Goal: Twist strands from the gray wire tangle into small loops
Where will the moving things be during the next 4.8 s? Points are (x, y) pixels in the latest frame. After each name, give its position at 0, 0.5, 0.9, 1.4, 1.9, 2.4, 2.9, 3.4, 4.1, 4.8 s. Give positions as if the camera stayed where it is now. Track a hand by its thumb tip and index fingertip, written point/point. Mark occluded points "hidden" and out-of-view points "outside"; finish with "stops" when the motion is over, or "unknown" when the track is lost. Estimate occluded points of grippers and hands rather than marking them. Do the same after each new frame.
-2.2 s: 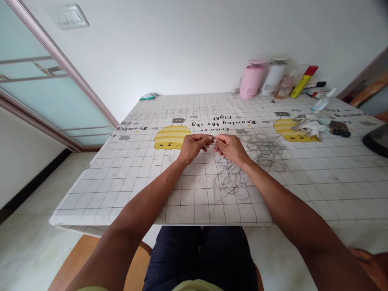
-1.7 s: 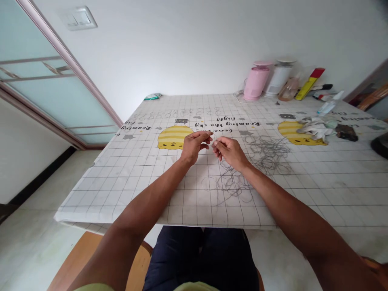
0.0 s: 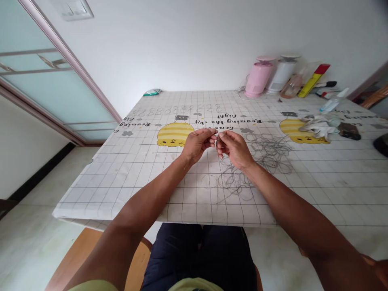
left hand: (215, 129)/(215, 133) (215, 128)/(216, 132) (215, 131)/(215, 135) (215, 132)/(214, 136) (216, 134)/(218, 133) (218, 133)/(220, 134) (214, 129)/(217, 130) (216, 129)/(218, 134) (219, 143)/(217, 149) (213, 155)/(211, 158)
right hand: (220, 132)/(220, 141) (219, 135)/(219, 140) (218, 137)/(219, 142) (217, 137)/(217, 143) (220, 134)/(224, 139) (221, 133)/(223, 138) (223, 131)/(224, 137) (216, 138)/(216, 141) (217, 135)/(219, 140) (214, 147)/(216, 141)

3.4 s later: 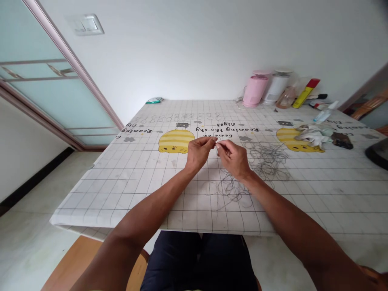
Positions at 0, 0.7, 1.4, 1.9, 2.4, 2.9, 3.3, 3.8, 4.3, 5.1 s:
thin gray wire strand: (216, 143) (217, 150) (217, 151) (216, 151) (219, 150) (224, 142) (221, 146) (219, 145) (218, 146) (217, 143)
left hand: (216, 137)/(218, 141) (219, 150)/(217, 156) (213, 162)/(212, 165) (212, 165)/(210, 168) (211, 166)/(209, 168) (216, 142)/(217, 140) (221, 143)/(224, 145) (218, 141)/(220, 142) (218, 144)/(219, 145) (215, 139)/(215, 141)
right hand: (217, 145)/(216, 148) (217, 143)/(219, 148) (214, 154)/(216, 148) (214, 154)/(214, 148) (217, 152)/(217, 149) (226, 142)/(227, 142) (220, 146)/(221, 147) (218, 143)/(219, 144) (219, 149)/(216, 146) (222, 144)/(217, 143)

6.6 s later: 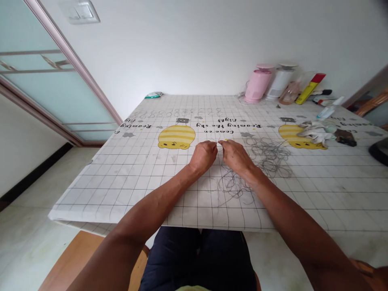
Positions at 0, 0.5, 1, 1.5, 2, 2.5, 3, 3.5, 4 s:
left hand: (213, 147)/(211, 154) (213, 146)/(211, 154) (212, 146)/(210, 155) (215, 133)/(216, 140) (218, 139)/(219, 137) (214, 133)/(218, 138) (219, 140)/(218, 142) (222, 142)/(220, 144) (215, 135)/(217, 142)

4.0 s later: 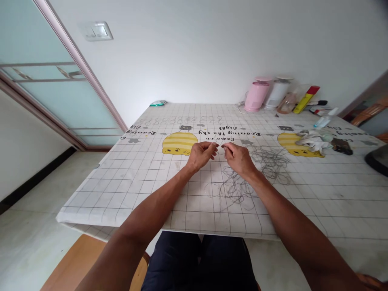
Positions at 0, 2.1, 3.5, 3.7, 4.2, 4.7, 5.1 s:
thin gray wire strand: (221, 145) (167, 129) hidden hidden hidden hidden hidden
thin gray wire strand: hidden hidden (208, 171) (215, 159) (216, 144) (205, 151) (205, 148)
left hand: (217, 143)/(219, 149) (201, 161)/(202, 164) (200, 156)/(202, 158) (202, 155)/(203, 157) (203, 145)/(205, 147) (200, 144)/(202, 145) (204, 147)/(202, 152)
right hand: (226, 148)/(220, 149) (165, 129)/(166, 130) (211, 173)/(213, 175) (216, 160)/(218, 163) (216, 139)/(219, 144) (204, 151)/(207, 156) (209, 146)/(207, 146)

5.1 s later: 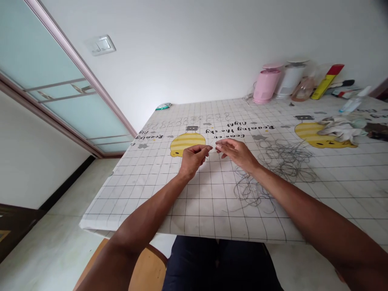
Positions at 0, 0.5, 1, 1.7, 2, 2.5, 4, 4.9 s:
thin gray wire strand: (214, 148) (217, 151) (220, 152) (223, 150) (222, 150) (220, 145) (221, 150) (214, 152)
left hand: (212, 147)/(211, 153) (218, 150)/(212, 160) (219, 153)/(216, 159) (219, 154)/(217, 159) (218, 153)/(216, 157) (210, 147)/(213, 147) (213, 151)/(217, 160) (211, 146)/(212, 147)
right hand: (218, 146)/(215, 146) (224, 140)/(221, 146) (228, 136)/(225, 144) (234, 130)/(232, 139) (228, 137)/(223, 143) (239, 128)/(230, 134) (236, 130)/(228, 136) (215, 148)/(215, 150)

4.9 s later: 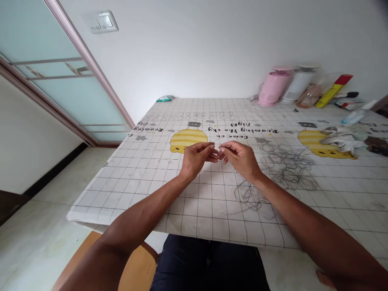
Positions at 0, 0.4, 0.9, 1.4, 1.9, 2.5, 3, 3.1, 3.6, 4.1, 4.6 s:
thin gray wire strand: (218, 151) (219, 151) (219, 149) (218, 150) (225, 152) (228, 145) (229, 150) (230, 153) (231, 159) (230, 159) (229, 163)
left hand: (217, 144)/(216, 146) (217, 146)/(218, 150) (217, 147)/(218, 151) (219, 148)/(218, 153) (219, 152)/(220, 155) (217, 148)/(217, 152) (217, 151)/(216, 156) (218, 154)/(217, 159) (217, 160)/(217, 162) (215, 159)/(215, 161) (217, 164)/(217, 166)
right hand: (220, 147)/(219, 150) (220, 147)/(220, 154) (222, 146)/(219, 153) (220, 148)/(218, 152) (217, 153)/(219, 157) (228, 143)/(224, 145) (226, 152)/(222, 151) (228, 156)/(224, 156) (237, 160)/(230, 162) (236, 157)/(231, 160) (238, 167)/(232, 174)

